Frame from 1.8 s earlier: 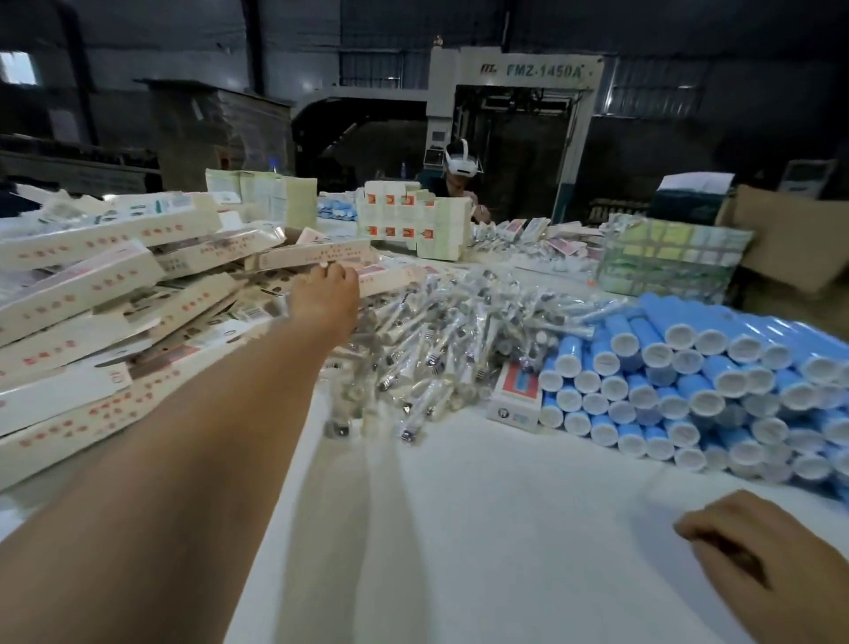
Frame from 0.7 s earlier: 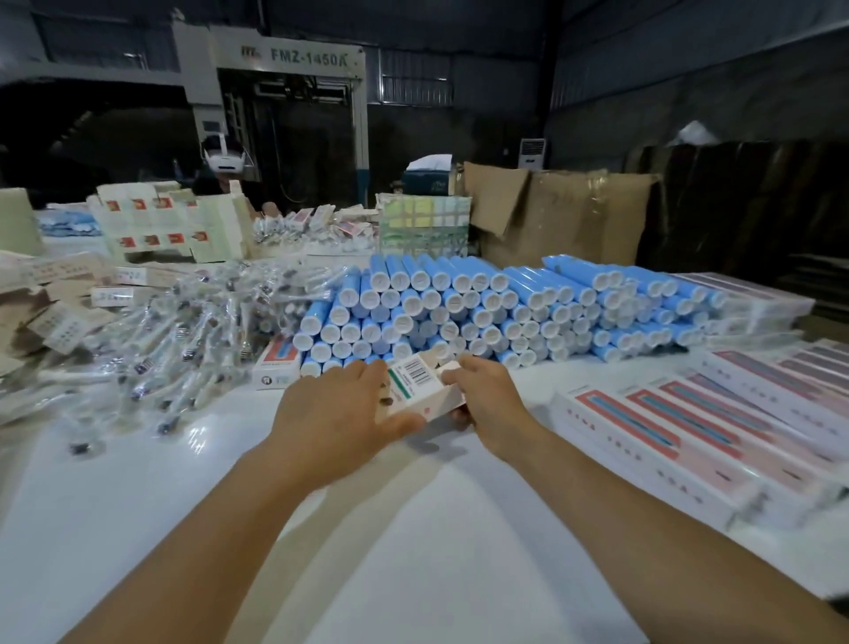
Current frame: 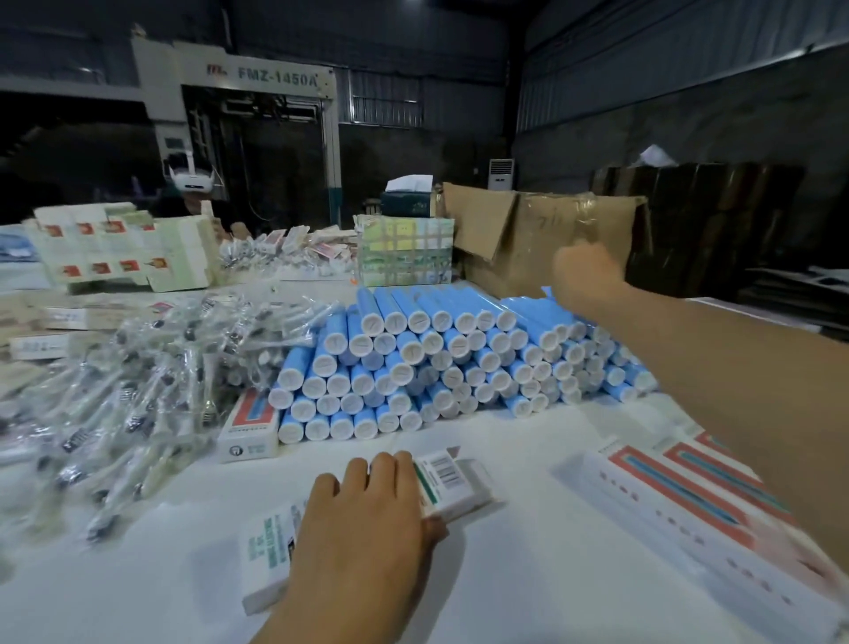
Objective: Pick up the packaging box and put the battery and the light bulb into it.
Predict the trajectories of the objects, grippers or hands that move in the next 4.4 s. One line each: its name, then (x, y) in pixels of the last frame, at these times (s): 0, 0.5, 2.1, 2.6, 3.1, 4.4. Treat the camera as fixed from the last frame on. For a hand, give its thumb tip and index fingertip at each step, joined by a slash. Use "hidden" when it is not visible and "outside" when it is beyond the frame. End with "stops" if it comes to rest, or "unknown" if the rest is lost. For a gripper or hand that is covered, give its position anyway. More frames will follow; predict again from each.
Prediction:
white printed packaging box: (365, 524) (361, 523) (378, 502) (373, 503) (368, 503) (360, 479)
small white bulb piece in clear wrapper: (116, 494) (116, 494) (116, 494) (64, 490) (349, 316) hidden
left hand: (451, 505)/(409, 432) (447, 509)/(408, 436) (417, 512)/(391, 448) unknown
right hand: (566, 281)/(569, 274) (554, 295)/(567, 295) (364, 363)/(357, 393) (65, 515)/(65, 519) (348, 308)/(336, 312) (496, 431)/(482, 450)

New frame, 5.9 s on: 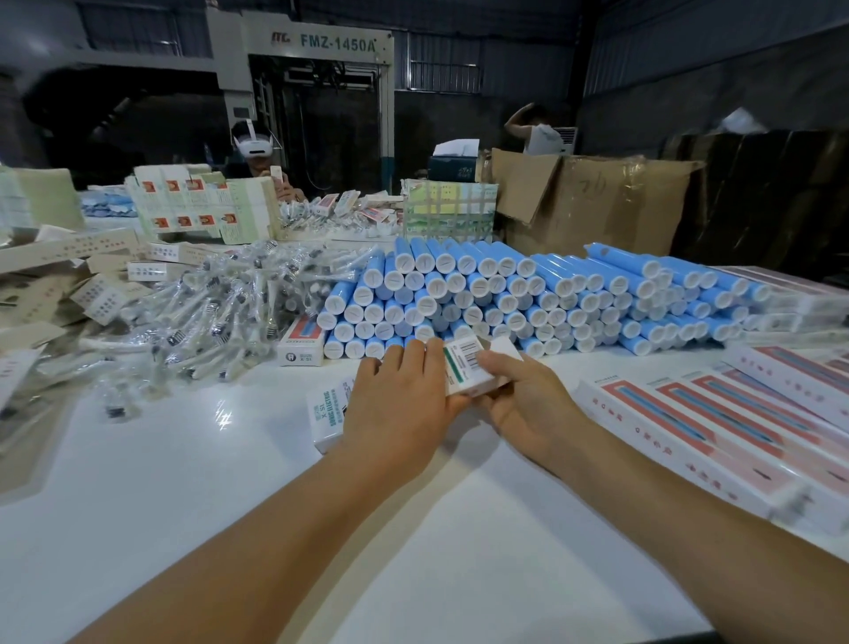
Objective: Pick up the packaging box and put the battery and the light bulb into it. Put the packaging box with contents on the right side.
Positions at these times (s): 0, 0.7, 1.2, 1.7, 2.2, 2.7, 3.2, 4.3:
white printed packaging box: (409, 392) (403, 394) (403, 395) (396, 397) (404, 405) (391, 401) (405, 349) (668, 442)
left hand: (473, 386)/(432, 326) (464, 390)/(429, 335) (463, 395)/(430, 337) (463, 397)/(428, 339) (473, 401)/(441, 336) (462, 384)/(425, 328) (375, 304)/(408, 303) (381, 414)/(386, 409)
right hand: (471, 352)/(466, 345) (482, 360)/(460, 355) (488, 366)/(462, 350) (492, 367)/(481, 372) (481, 367)/(480, 368) (477, 357)/(475, 377) (409, 391)/(416, 323) (695, 436)/(683, 396)

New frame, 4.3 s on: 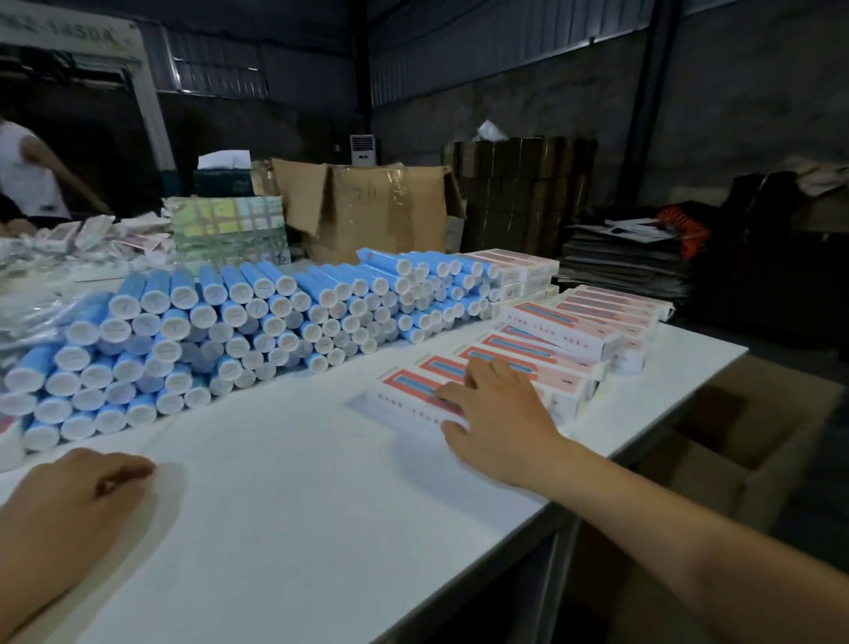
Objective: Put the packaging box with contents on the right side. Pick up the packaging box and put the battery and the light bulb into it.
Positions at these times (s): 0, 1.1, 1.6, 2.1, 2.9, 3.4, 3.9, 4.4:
white printed packaging box: outside outside hidden hidden (179, 424) (177, 459) (183, 465) (167, 447)
blue cylindrical battery with white cap: (385, 262) (385, 262) (385, 262) (385, 262) (385, 262) (375, 257) (366, 252) (326, 345)

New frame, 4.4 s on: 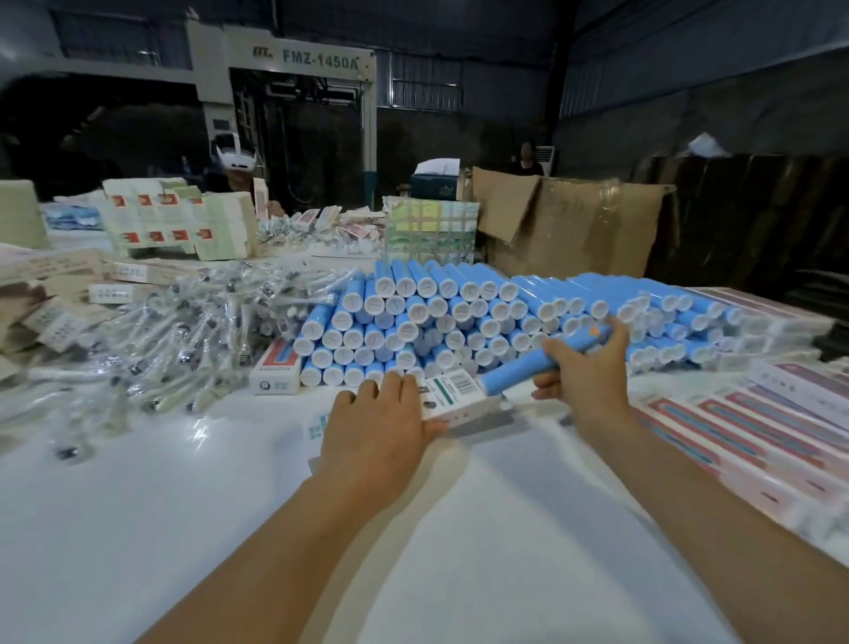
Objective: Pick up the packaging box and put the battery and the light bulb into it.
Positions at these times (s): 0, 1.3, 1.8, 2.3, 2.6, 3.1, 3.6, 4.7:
small white bulb piece in clear wrapper: (69, 436) (69, 436) (264, 405) (438, 378) (533, 363) (504, 386) hidden hidden

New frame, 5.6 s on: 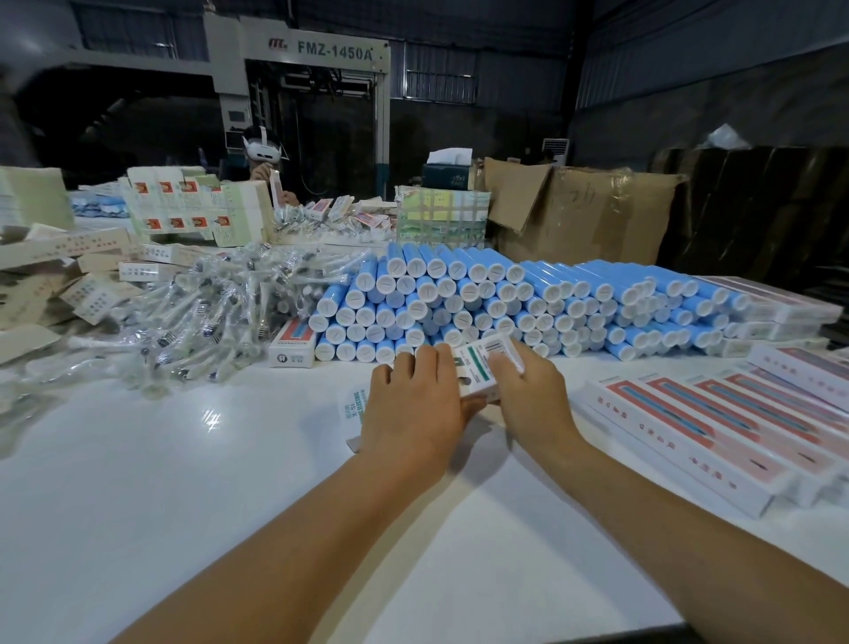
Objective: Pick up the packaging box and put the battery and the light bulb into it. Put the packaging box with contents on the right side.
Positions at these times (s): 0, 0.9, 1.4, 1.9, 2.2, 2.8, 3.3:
white printed packaging box: (431, 389) (421, 388) (426, 392) (419, 388) (412, 390) (412, 393) (397, 362)
left hand: (482, 383)/(440, 338) (465, 389)/(428, 336) (472, 395)/(441, 337) (465, 391)/(432, 336) (459, 389)/(424, 342) (466, 388)/(428, 340) (372, 321)/(407, 330)
right hand: (496, 354)/(483, 361) (498, 356)/(478, 351) (504, 363)/(480, 351) (491, 355)/(480, 334) (491, 360)/(493, 370) (494, 358)/(486, 360) (440, 368)/(434, 332)

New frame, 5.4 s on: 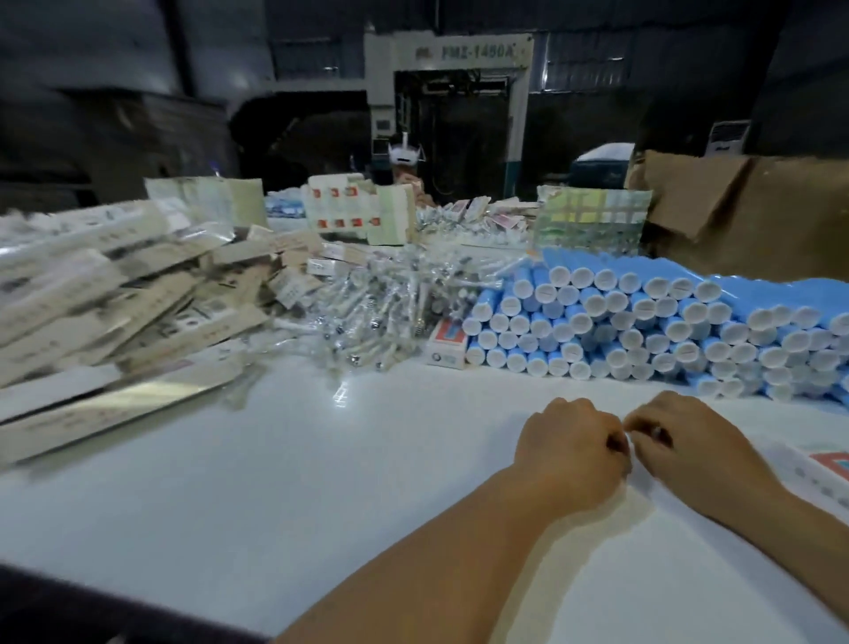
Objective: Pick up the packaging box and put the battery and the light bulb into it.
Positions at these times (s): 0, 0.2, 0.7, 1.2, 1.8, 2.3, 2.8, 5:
white printed packaging box: (119, 409) (119, 409) hidden hidden (566, 447) (561, 420) (578, 436) hidden

